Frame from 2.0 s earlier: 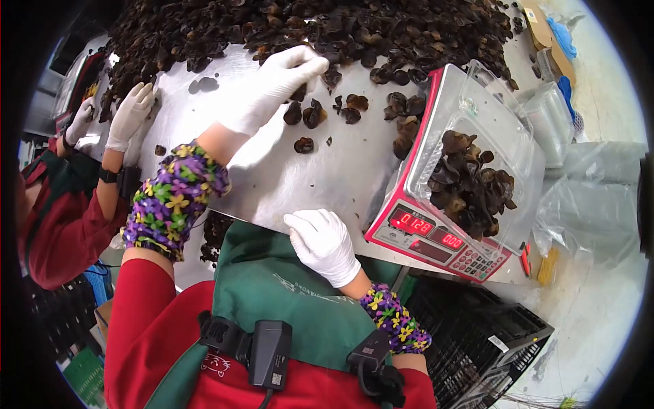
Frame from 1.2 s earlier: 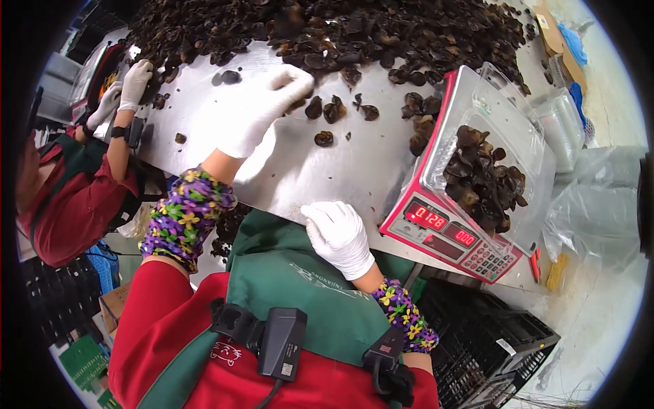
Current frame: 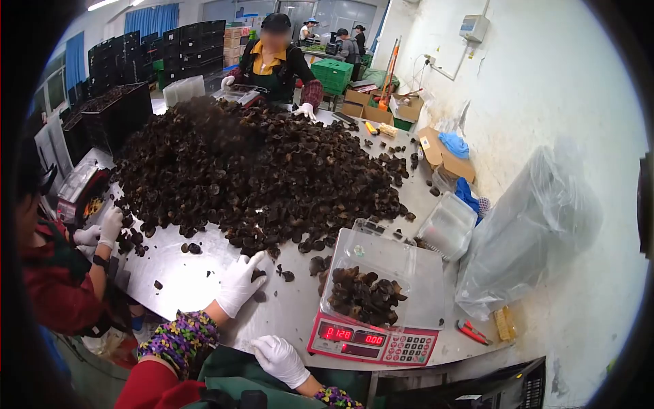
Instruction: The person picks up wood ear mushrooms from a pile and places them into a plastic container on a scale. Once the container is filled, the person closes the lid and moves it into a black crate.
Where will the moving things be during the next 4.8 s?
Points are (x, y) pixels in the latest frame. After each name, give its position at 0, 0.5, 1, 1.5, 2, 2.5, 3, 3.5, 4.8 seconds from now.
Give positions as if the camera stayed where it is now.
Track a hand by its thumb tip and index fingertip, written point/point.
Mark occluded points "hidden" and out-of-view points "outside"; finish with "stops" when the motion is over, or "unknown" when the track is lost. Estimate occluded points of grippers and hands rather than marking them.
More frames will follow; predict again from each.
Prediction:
handful of dark wood ear mushrooms: (256, 275) (238, 279) (268, 286) (378, 292) hidden hidden hidden hidden hidden
small ragged wood ear piece: (288, 276) (288, 276) (288, 276) (288, 276) (288, 276) (288, 276) hidden hidden (268, 327)
left hand: (262, 277)/(255, 269) (249, 279)/(249, 270) (283, 288)/(283, 282) (383, 300)/(391, 271) (353, 297)/(355, 279) (300, 283)/(294, 255) (294, 323)/(297, 299) (284, 304)/(281, 300) (267, 340)/(267, 300)
right hand: (255, 349)/(253, 341) (276, 355)/(271, 351) (372, 355)/(372, 348) (391, 320)/(414, 294) (370, 314)/(387, 284) (399, 326)/(413, 311) (394, 328)/(405, 313) (372, 344)/(374, 331) (357, 344)/(359, 333)

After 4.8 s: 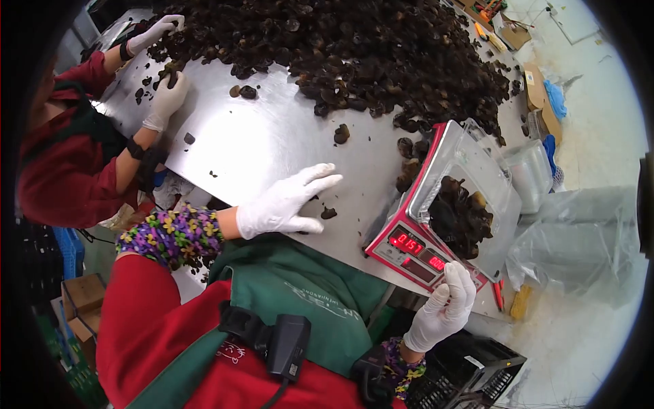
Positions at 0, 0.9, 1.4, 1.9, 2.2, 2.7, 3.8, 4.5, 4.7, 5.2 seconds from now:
broad brown wood ear mushroom: hidden hidden hidden hidden (352, 151) (352, 151) (329, 173) (326, 194) (326, 200) (324, 216)
left hand: (324, 232)/(336, 178) (281, 222)/(295, 211) (174, 188)/(177, 170) (342, 124)/(351, 116) (330, 179)/(339, 170) (338, 102)/(336, 94) (279, 145)/(284, 132) (236, 163)/(241, 151) (319, 124)/(326, 110) (312, 121)/(313, 114)
right hand: (442, 280)/(447, 265) (385, 272)/(389, 258) (251, 193)/(257, 162) (315, 224)/(320, 201) (329, 225)/(328, 205) (329, 229)/(328, 209) (335, 180)/(335, 163) (308, 197)/(310, 179) (326, 211)/(324, 194) (327, 212)/(326, 196)

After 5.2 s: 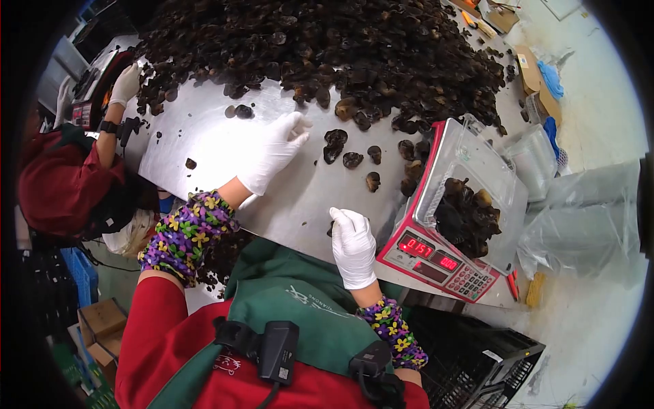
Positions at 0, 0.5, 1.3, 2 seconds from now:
long black wood ear mushroom: (334, 144) (333, 149) (374, 176) hidden
left hand: (310, 135)/(310, 128) (330, 147)/(330, 143) (378, 192)/(389, 162) (448, 154)/(452, 149)
right hand: (334, 224)/(332, 209) (332, 233)/(333, 217) (480, 234)/(503, 211) (504, 282)/(513, 271)

